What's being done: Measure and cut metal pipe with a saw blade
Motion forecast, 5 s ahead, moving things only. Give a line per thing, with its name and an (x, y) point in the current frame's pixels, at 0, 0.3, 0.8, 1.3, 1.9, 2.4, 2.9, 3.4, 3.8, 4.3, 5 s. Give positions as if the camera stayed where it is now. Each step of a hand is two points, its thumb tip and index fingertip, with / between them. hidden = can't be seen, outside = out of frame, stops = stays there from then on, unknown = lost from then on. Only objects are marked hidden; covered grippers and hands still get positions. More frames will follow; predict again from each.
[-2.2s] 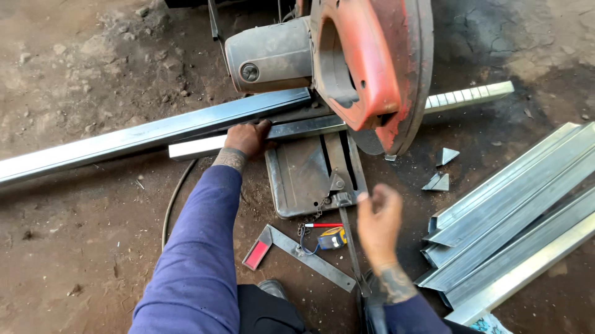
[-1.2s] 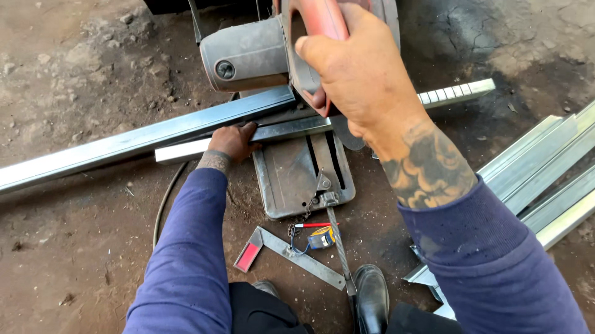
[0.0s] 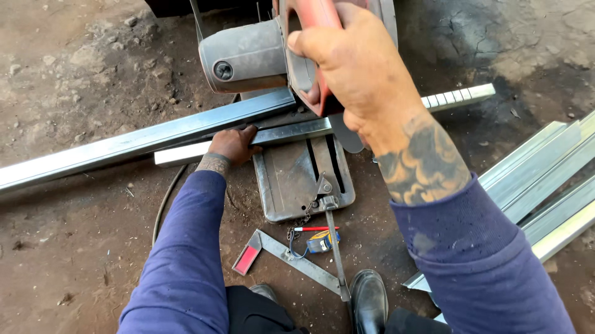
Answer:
red and gray chop saw head: (305, 45) (308, 45) (309, 50) (309, 55) (312, 55) (315, 59) (315, 65) (316, 65) (310, 44) stops
right hand: (290, 41)/(303, 46) (298, 37)/(320, 62) (294, 52)/(303, 56) (297, 66)/(308, 57) (297, 80)/(301, 59) (300, 89)/(306, 61) (303, 99)/(308, 67) (305, 104)/(309, 71) (294, 51)/(307, 46) (292, 48)/(309, 43) (294, 55)/(306, 47)

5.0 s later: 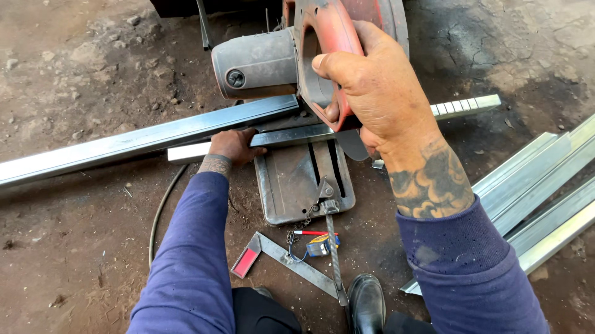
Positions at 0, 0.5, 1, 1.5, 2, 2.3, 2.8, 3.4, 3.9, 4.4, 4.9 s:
square metal tube with slits: (334, 131) (333, 131) (334, 131) (334, 132) (334, 132) (335, 132) (331, 130) (330, 132) (328, 134) (322, 134) (321, 132)
left hand: (266, 151)/(253, 138) (265, 151)/(248, 141) (265, 152)/(246, 147) stops
right hand: (315, 61)/(326, 54) (317, 65)/(326, 56) (314, 63)/(322, 54) (315, 68)/(325, 58) (314, 69)/(323, 62) (314, 70)/(323, 61) (313, 69)/(321, 61) (313, 72)/(321, 64) (315, 74)/(321, 64) (315, 71)/(318, 64) (317, 65)/(319, 61)

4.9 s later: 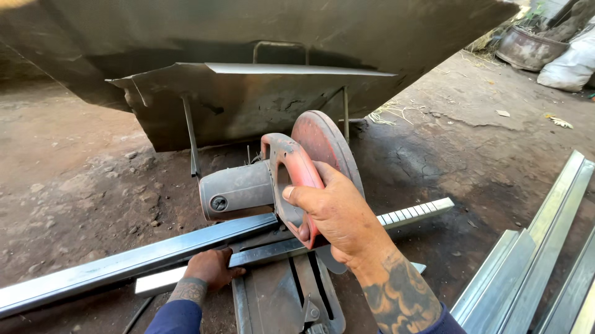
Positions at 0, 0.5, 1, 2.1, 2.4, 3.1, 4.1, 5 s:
red and gray chop saw head: (290, 178) (288, 180) (289, 182) (289, 184) (289, 186) (290, 189) stops
right hand: (287, 191)/(289, 187) (283, 202)/(291, 174) (284, 205)/(292, 178) (285, 200)/(291, 194) (285, 201)/(293, 196) (287, 208)/(290, 196) (292, 217)/(295, 196) (288, 211)/(291, 193)

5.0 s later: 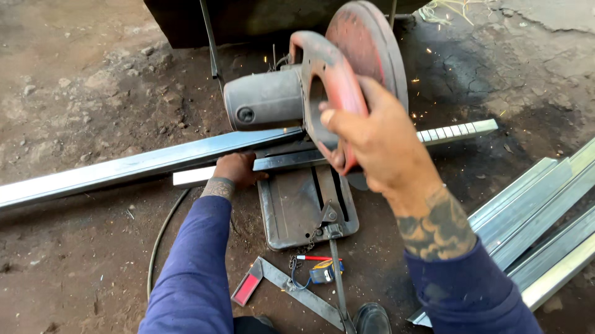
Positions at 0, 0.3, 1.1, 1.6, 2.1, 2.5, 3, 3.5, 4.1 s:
red and gray chop saw head: (324, 91) (325, 71) (321, 74) (331, 68) (337, 74) (342, 79) (343, 75) (333, 76) (335, 77)
left hand: (266, 176)/(249, 169) (261, 178)/(242, 166) (271, 175)/(256, 166) (268, 176)/(252, 167) (265, 176)/(252, 166) (268, 179)/(253, 166) (270, 168)/(261, 142) (263, 175)/(253, 158) (265, 174)/(253, 157)
right hand: (323, 113)/(327, 94) (321, 81)/(330, 79) (319, 74)/(331, 76) (317, 73)/(323, 70) (322, 87)/(322, 69) (326, 89)/(324, 78) (331, 79)/(330, 63) (324, 93)/(321, 67) (325, 91)/(324, 65)

